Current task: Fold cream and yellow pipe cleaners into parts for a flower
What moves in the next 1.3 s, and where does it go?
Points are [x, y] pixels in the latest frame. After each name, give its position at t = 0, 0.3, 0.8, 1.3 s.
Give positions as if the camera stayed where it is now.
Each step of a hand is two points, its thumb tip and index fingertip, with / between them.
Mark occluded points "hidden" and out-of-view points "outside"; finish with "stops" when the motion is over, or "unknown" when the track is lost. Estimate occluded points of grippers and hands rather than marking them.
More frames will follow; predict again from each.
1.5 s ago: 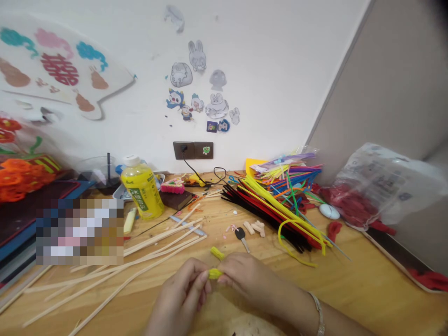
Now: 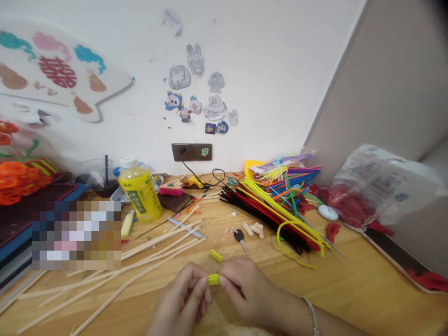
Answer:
left hand: [210, 276]/[206, 295] [209, 271]/[205, 289] [210, 283]/[213, 284] [208, 289]/[212, 294]
right hand: [221, 279]/[225, 293] [215, 284]/[222, 287] [220, 275]/[225, 284] [218, 282]/[217, 277]

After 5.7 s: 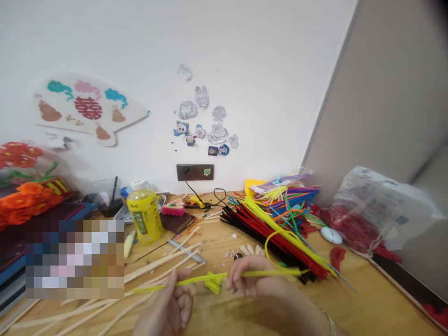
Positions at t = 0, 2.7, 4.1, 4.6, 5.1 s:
yellow pipe cleaner: [221, 276] [211, 329] [204, 308] [200, 285] [204, 280]
right hand: [243, 284]/[235, 282] outside [216, 305]/[221, 329] [229, 269]/[239, 291] [234, 261]/[240, 284]

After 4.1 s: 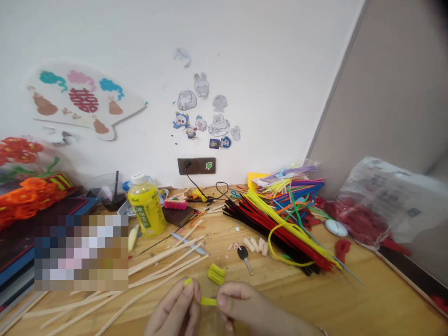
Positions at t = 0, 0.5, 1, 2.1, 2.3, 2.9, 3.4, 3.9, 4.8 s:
yellow pipe cleaner: [207, 301] [203, 278] [207, 273] [205, 283] [200, 295] [194, 316] [204, 308] [202, 322] [214, 305]
right hand: [220, 297]/[225, 319] [232, 262]/[243, 283] [238, 253]/[243, 276] [236, 280]/[236, 278] [230, 323]/[228, 311] outside/[217, 330] [232, 301]/[226, 302] outside [219, 322]/outside

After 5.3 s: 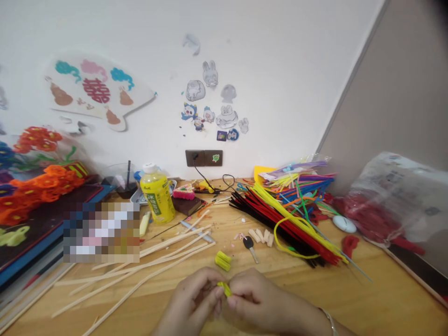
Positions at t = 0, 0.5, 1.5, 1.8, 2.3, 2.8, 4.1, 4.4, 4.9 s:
left hand: [223, 286]/[225, 289] [223, 289]/[223, 301] [218, 289]/[218, 305] [222, 288]/[218, 308] [223, 290]/[219, 305] [219, 287]/[217, 308] [222, 294]/[220, 312] stops
right hand: [226, 300]/[240, 319] [231, 299]/[246, 310] unknown

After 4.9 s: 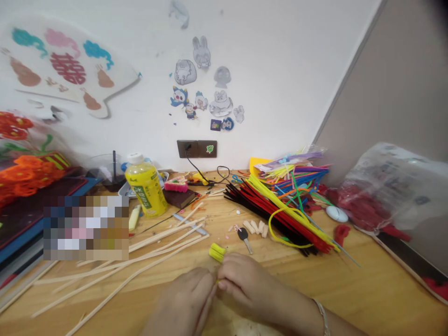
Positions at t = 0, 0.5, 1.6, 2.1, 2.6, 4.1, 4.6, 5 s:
yellow pipe cleaner: [223, 281] [222, 281] [222, 267] [223, 264] [228, 265] [220, 283] [220, 277] [218, 279]
left hand: [211, 289]/[214, 308] [205, 292]/[205, 317] [205, 282]/[209, 300] [211, 277]/[215, 292] unknown
right hand: [217, 285]/[222, 294] [233, 270]/[226, 281] [231, 252]/[233, 265] [229, 254]/[216, 256] [220, 270]/[214, 266] [223, 275]/[210, 275] [218, 274]/[218, 277] [221, 274]/[219, 281]

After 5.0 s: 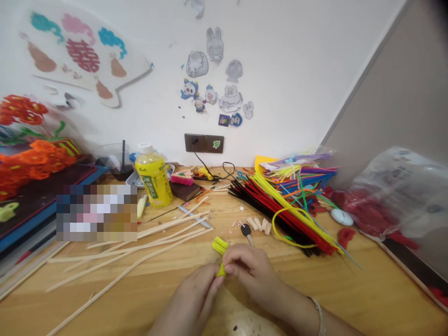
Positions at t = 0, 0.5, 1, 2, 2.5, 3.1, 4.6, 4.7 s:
yellow pipe cleaner: [222, 271] [219, 273] [225, 274] [224, 272] [223, 272] [222, 279] [224, 239] [224, 237]
left hand: [223, 278]/[226, 291] [224, 278]/[223, 295] [218, 281]/[220, 302] [218, 277]/[217, 299] [220, 276]/[216, 301] [221, 270]/[211, 294] [213, 258]/[212, 273] [214, 262]/[218, 268]
right hand: [225, 265]/[223, 273] [226, 271]/[223, 279] [229, 280]/[224, 282] [231, 273]/[225, 280] [231, 271]/[228, 284] [221, 289]/[231, 280] [233, 241]/[231, 242] [232, 241]/[230, 239]

